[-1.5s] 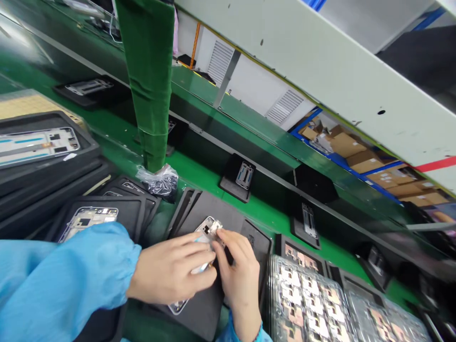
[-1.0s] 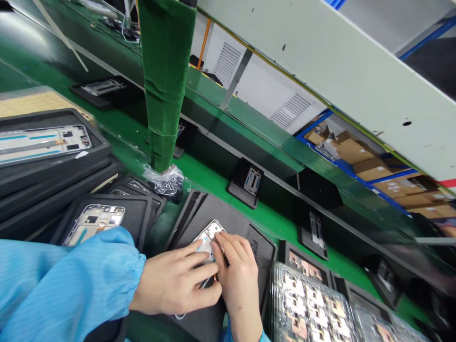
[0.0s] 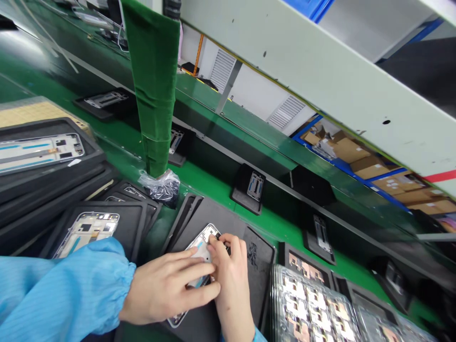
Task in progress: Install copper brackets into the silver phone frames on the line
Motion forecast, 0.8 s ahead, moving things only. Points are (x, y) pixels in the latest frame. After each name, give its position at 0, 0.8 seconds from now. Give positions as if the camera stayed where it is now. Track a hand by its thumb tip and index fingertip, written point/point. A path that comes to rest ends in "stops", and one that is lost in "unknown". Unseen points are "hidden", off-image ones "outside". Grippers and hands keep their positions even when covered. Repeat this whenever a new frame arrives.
copper bracket: (212, 236) (226, 181)
silver phone frame: (195, 269) (217, 200)
left hand: (199, 285)/(219, 284) (221, 188)/(211, 181)
right hand: (216, 247)/(207, 240) (248, 282)/(253, 264)

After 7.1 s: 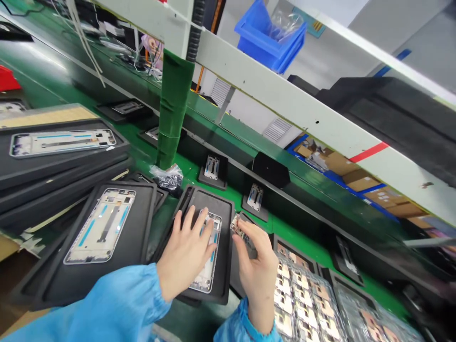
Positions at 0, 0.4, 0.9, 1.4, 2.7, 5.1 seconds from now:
copper bracket: (236, 225) (204, 216) (204, 214) (204, 215) (215, 222) (242, 187)
silver phone frame: (206, 252) (206, 252) (206, 252) (206, 252) (202, 252) (239, 193)
black foam tray: (203, 245) (203, 245) (203, 245) (203, 245) (198, 251) (239, 196)
left hand: (212, 239)/(214, 222) (198, 268)/(218, 258) (196, 269)/(217, 257) (199, 272)/(217, 256) (183, 229)/(180, 212) unknown
right hand: (239, 234)/(237, 222) (213, 222)/(206, 216) (210, 221)/(202, 215) (211, 219)/(201, 216) (236, 240)/(231, 231) outside/(242, 333)

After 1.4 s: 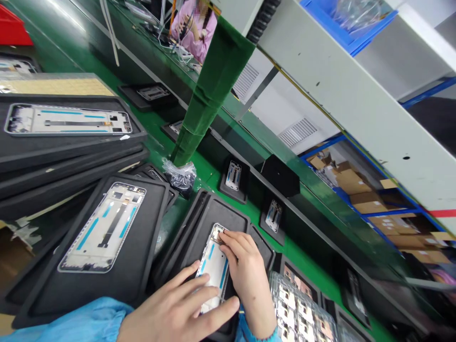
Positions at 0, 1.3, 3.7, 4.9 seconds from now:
copper bracket: (219, 235) (229, 243) (265, 207) (265, 207)
silver phone frame: (214, 268) (207, 276) (258, 211) (258, 211)
black foam tray: (212, 264) (206, 274) (258, 215) (258, 215)
left hand: (216, 327)/(235, 301) (195, 251)/(192, 225) unknown
right hand: (226, 241)/(216, 234) (251, 272)/(243, 253) outside unknown

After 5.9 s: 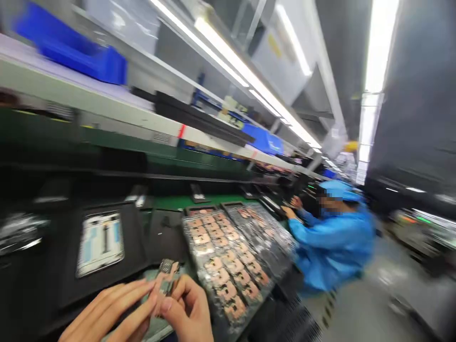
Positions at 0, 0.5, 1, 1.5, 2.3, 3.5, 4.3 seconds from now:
copper bracket: (167, 278) (113, 237) (136, 207) (103, 209) (86, 222) (79, 225) (79, 226)
right hand: (166, 302)/(171, 308) (128, 240)/(113, 236) (140, 216)/(137, 209) (114, 213)/(107, 210) (102, 222)/(92, 222) (95, 225)/(83, 228) (99, 225)/(81, 228)

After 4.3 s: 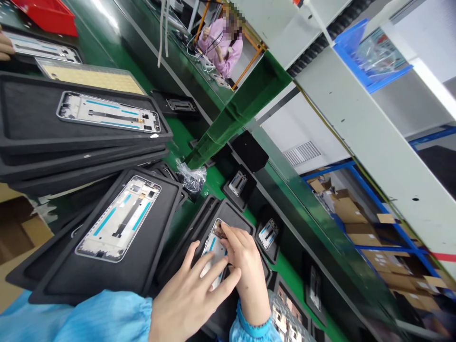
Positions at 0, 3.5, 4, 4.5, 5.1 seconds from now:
copper bracket: (220, 229) (313, 279) stops
copper bracket: hidden hidden outside (202, 311) (214, 302)
left hand: (226, 288)/(240, 269) outside outside (204, 319)/(203, 290) (219, 296)/(225, 267)

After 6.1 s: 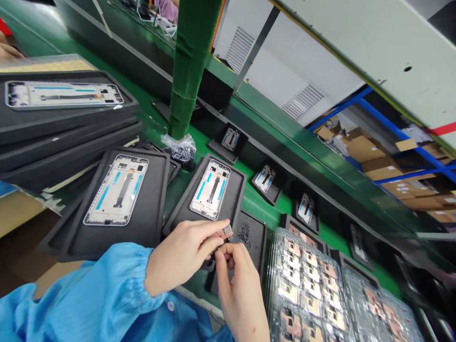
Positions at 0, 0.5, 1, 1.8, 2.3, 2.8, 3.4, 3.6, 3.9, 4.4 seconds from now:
copper bracket: (221, 237) (222, 238) (220, 232) (221, 226) (220, 231) (244, 213) (245, 189) (265, 175) (244, 160) (217, 163)
left hand: (222, 234)/(231, 220) (226, 238)/(230, 222) (221, 250)/(226, 218) (221, 229)/(226, 214) (225, 240)/(221, 235) (263, 205)/(232, 221) (257, 187)/(234, 198) (234, 174)/(225, 188) (217, 180)/(225, 174) (214, 197)/(232, 194)
right hand: (222, 251)/(214, 258) (224, 250)/(218, 263) (225, 252)/(218, 251) (218, 238)/(213, 250) (220, 246)/(215, 259) (261, 219)/(260, 210) (259, 206)/(250, 196) (264, 189)/(266, 174) (247, 170)/(244, 163) (223, 172)/(215, 168)

